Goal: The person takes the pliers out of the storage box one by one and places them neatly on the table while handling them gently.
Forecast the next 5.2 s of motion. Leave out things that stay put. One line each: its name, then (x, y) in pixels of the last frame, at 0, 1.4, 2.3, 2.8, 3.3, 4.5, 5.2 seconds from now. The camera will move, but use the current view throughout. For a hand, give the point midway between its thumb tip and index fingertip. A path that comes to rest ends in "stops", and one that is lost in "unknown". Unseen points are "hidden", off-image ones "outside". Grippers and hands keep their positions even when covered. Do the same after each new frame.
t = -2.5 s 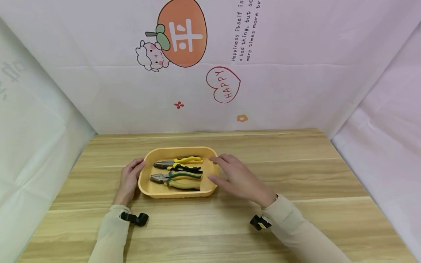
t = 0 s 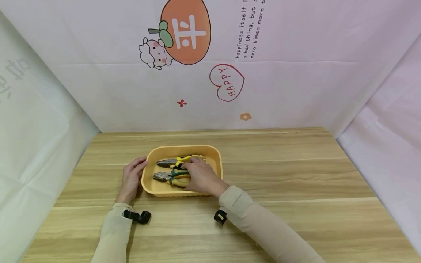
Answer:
green and yellow combination pliers: (176, 178) (176, 178) (178, 175) (179, 169) (180, 166) (187, 163) (200, 158)
right hand: (186, 178) (184, 179) (185, 178) (187, 173) (187, 169) (197, 168) (209, 164)

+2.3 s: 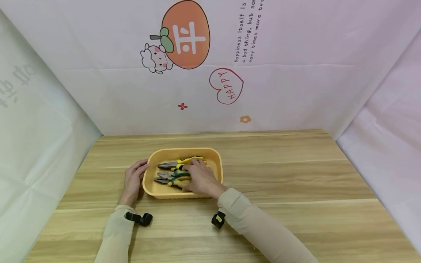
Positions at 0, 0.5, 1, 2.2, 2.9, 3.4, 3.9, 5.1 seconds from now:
green and yellow combination pliers: (178, 177) (179, 171) (180, 168) (188, 165) (200, 160) (210, 158) (221, 156) (240, 156)
right hand: (185, 180) (187, 175) (187, 171) (197, 169) (209, 165) (219, 163) (230, 161) (247, 161)

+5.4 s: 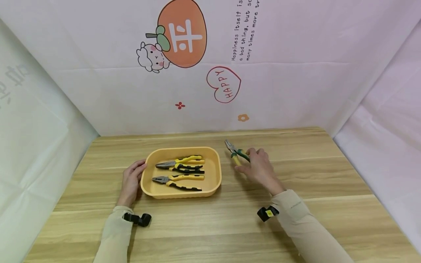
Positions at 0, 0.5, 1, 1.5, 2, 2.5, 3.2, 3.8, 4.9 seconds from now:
right hand: (245, 161) (246, 165) (244, 167) (244, 168) (243, 168) (242, 168) (241, 168) (240, 168) (230, 154)

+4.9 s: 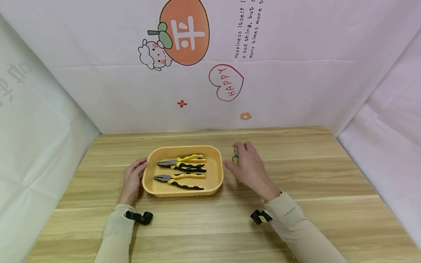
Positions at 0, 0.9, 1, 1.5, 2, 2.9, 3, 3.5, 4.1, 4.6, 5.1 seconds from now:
right hand: (232, 153) (210, 159) (208, 160) (201, 162) (197, 164) (190, 162) stops

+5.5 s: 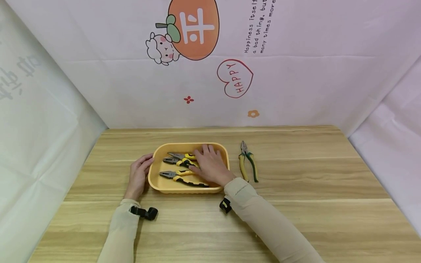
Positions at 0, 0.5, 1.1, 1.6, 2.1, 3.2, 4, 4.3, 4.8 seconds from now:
yellow and black needle-nose pliers: (188, 159) (188, 159) (188, 158) (188, 156) (190, 152) (218, 147) (245, 147) (253, 146) (264, 146)
right hand: (195, 160) (196, 160) (195, 160) (196, 159) (198, 155) (224, 153) (251, 154) (259, 153) (269, 152)

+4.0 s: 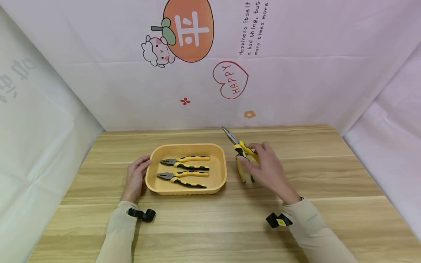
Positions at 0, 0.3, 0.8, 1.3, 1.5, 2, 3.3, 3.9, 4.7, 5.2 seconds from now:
yellow and black needle-nose pliers: (241, 147) (249, 146) (259, 146) (266, 146) (267, 147) (267, 150) (265, 158) stops
right hand: (247, 154) (255, 153) (265, 152) (272, 152) (273, 154) (272, 157) (270, 166) stops

